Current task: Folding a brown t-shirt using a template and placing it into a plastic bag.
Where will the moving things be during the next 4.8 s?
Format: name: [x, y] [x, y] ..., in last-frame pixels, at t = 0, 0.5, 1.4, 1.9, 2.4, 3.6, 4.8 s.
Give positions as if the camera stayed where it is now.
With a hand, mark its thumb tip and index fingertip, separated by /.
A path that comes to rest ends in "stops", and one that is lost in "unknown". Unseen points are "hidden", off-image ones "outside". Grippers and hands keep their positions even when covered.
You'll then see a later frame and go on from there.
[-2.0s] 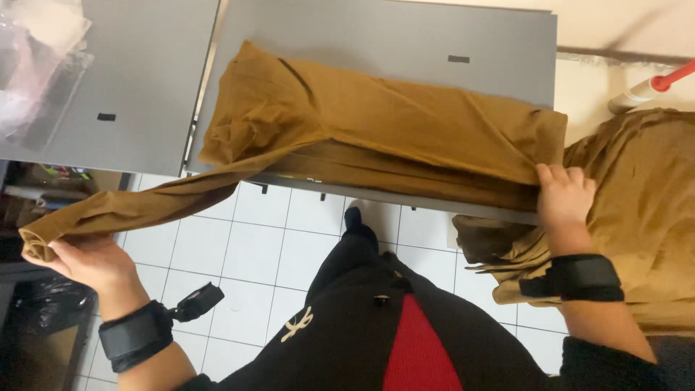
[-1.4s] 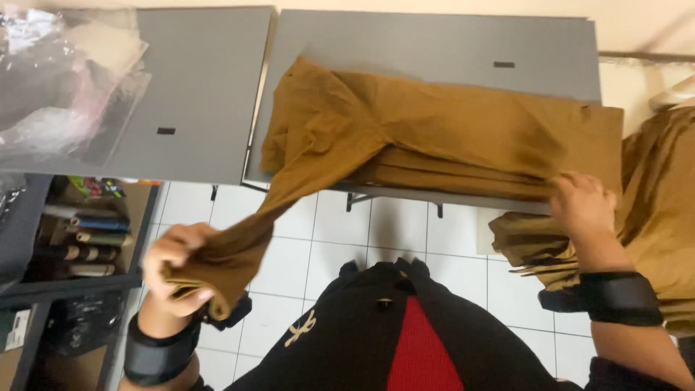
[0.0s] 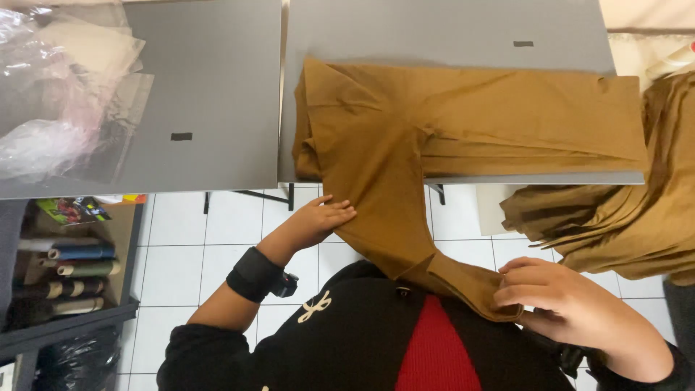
brown long-sleeved t-shirt: [456, 122] [466, 127] [475, 144] [483, 140] [487, 141] [464, 153] [465, 148]
left hand: [335, 221]/[353, 210] [338, 218]/[351, 204] [345, 146]/[341, 124] [331, 123]/[327, 121] [341, 110]/[331, 85] [274, 90]/[279, 94] [380, 166]/[358, 112]
right hand: [520, 321]/[502, 303] [546, 207]/[543, 201] [577, 158]/[585, 144] [588, 128]/[598, 123] [590, 137]/[588, 119] [588, 196]/[604, 156] [563, 182]/[564, 141]

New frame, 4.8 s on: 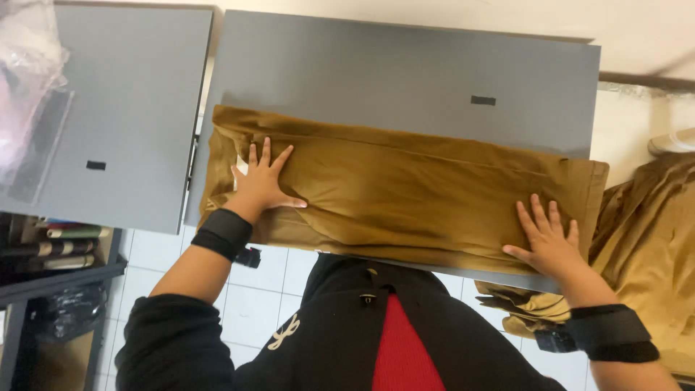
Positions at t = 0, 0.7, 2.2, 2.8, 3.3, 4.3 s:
brown long-sleeved t-shirt: [402, 198] [398, 191] [398, 198] [397, 188] [381, 187] [374, 179]
left hand: [305, 210]/[291, 146] [299, 206]/[288, 139] [223, 231]/[213, 219] [220, 236]/[206, 239] [195, 209]/[195, 205] [232, 212]/[224, 185]
right hand: [504, 246]/[516, 200] [597, 166]/[606, 167] [538, 252]/[547, 228] [552, 228]/[557, 208] [518, 211]/[545, 202] [477, 223]/[500, 203]

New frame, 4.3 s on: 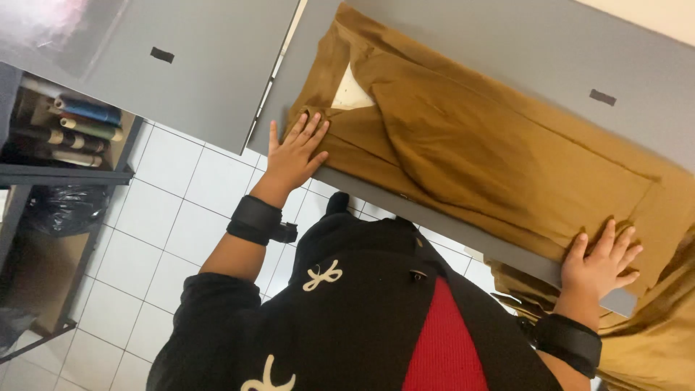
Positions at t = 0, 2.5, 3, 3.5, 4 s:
brown long-sleeved t-shirt: [494, 157] [434, 166] stops
cream cardboard folding template: [351, 93] [235, 85] [245, 95] [246, 88] [183, 75]
left hand: [327, 154]/[326, 124] [180, 185]/[186, 142] [190, 186]/[194, 148] [187, 158]/[180, 125] [149, 96]/[99, 59]

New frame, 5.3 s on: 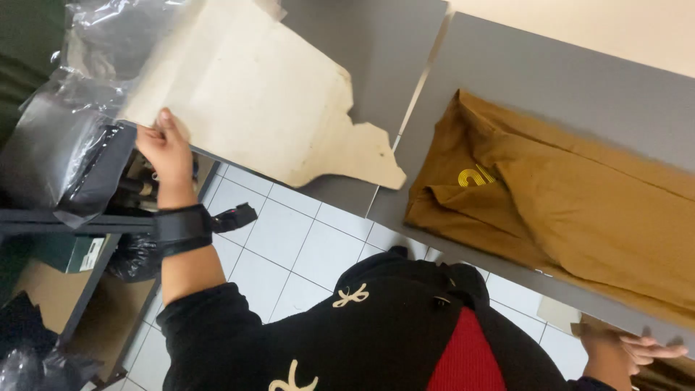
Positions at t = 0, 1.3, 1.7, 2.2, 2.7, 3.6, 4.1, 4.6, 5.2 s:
brown long-sleeved t-shirt: [608, 223] [677, 212] [681, 205] [658, 215] [652, 200] [600, 175] [599, 204] [564, 184] [569, 169]
cream cardboard folding template: [244, 98] [330, 116] stops
left hand: [166, 113]/[168, 114] [466, 195]/[458, 165] [455, 164]/[449, 132] [471, 162]/[470, 128] [546, 233]/[567, 187] [554, 239]/[588, 210] [552, 270]/[571, 243] [547, 280]/[553, 263] [536, 276]/[535, 266]
right hand: [656, 342]/[685, 348] outside outside outside outside outside outside [653, 158]/[660, 134] [650, 211]/[661, 186]

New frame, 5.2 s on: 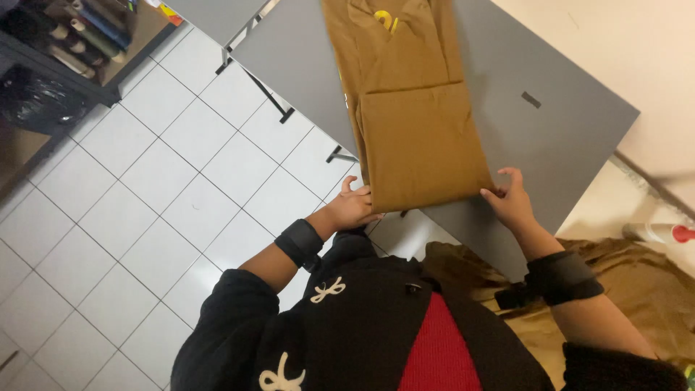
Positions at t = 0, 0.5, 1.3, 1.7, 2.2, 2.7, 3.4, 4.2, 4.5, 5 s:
brown long-sleeved t-shirt: [413, 103] [410, 106] [413, 155] [424, 133] [431, 127] [437, 121] [491, 82] [454, 128] [459, 137] [452, 168]
left hand: [377, 220]/[381, 212] [359, 187]/[378, 171] [364, 197]/[371, 197] [378, 102]/[367, 83] [377, 110]/[381, 80] [362, 119]/[352, 81] [353, 131]/[350, 107] [393, 166]/[388, 142] [385, 161]/[385, 138] [401, 122]/[395, 107]
right hand: [484, 191]/[500, 173] [473, 203]/[464, 182] [508, 183]/[491, 173] [477, 117]/[483, 121] [487, 122]/[496, 119] [412, 179]/[408, 148] [530, 138]/[527, 125] [462, 217]/[475, 197] [478, 247]/[487, 235] [514, 212]/[517, 204]

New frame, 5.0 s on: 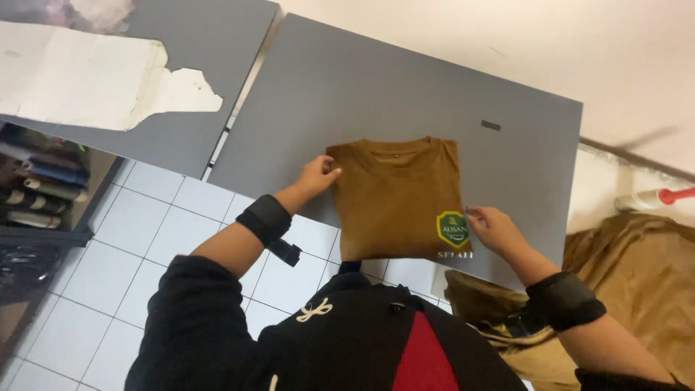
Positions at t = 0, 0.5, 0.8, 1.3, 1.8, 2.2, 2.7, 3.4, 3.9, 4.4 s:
brown long-sleeved t-shirt: [400, 199] [405, 200] [404, 201] [397, 190] [411, 198] [453, 170] [471, 182] hidden hidden hidden
left hand: [340, 171]/[330, 159] [352, 149]/[354, 143] [350, 154]/[341, 142] [336, 139]/[335, 117] [356, 226]/[370, 202] [326, 262]/[324, 242] [222, 337]/[216, 323] outside outside outside
right hand: [469, 219]/[469, 210] [455, 161]/[461, 157] [460, 167]/[466, 165] [439, 228]/[452, 197] [420, 265]/[414, 230] [438, 231]/[442, 197] [434, 232]/[438, 206] [291, 201]/[283, 185] [237, 150]/[235, 143] [185, 80]/[195, 69]

